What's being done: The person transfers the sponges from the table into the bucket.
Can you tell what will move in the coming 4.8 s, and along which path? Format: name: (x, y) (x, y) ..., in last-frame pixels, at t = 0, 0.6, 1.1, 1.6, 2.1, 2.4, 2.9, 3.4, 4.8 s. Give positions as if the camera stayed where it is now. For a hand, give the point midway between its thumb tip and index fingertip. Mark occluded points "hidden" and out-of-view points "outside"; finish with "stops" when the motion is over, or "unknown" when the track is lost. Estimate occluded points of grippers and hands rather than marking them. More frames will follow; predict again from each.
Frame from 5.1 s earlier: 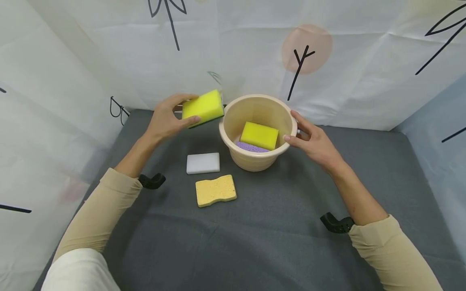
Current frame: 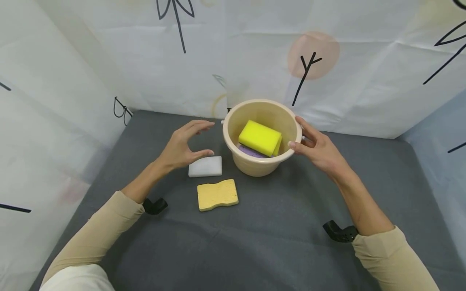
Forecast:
white rectangular sponge: (205, 167) (205, 167) (205, 167) (206, 166) (204, 153) (202, 147) (203, 133) (212, 122) (257, 129)
left hand: (212, 140) (213, 158) (211, 166) (211, 166) (207, 153) (205, 147) (205, 132) (217, 122) (261, 129)

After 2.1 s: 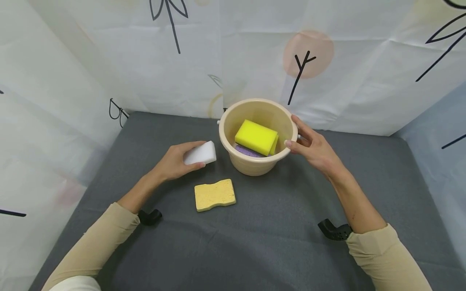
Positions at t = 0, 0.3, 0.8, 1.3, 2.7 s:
white rectangular sponge: (200, 154) (198, 148) (198, 133) (208, 122) (252, 128)
left hand: (203, 154) (202, 147) (201, 133) (212, 122) (256, 128)

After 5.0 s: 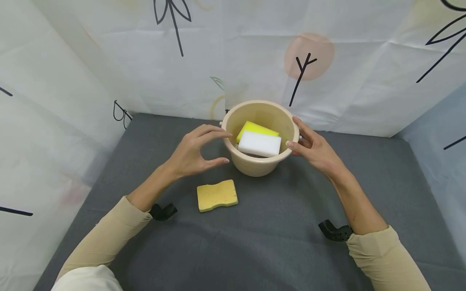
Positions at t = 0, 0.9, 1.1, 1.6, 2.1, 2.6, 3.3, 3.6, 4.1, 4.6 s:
pale yellow wavy sponge: (217, 196) (217, 196) (217, 196) (217, 196) (217, 194) (219, 191) (219, 187) (221, 187) (224, 181) (231, 171)
left hand: (228, 149) (217, 177) (216, 181) (217, 196) (218, 197) (220, 193) (219, 188) (220, 189) (223, 180) (229, 170)

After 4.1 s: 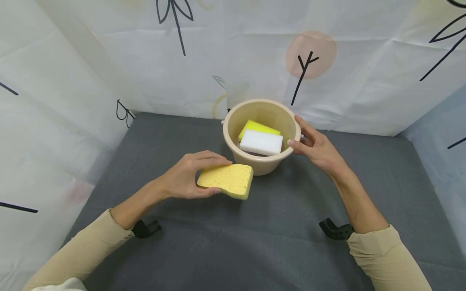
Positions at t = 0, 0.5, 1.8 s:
pale yellow wavy sponge: (226, 179) (233, 169) (257, 122)
left hand: (225, 178) (231, 169) (257, 122)

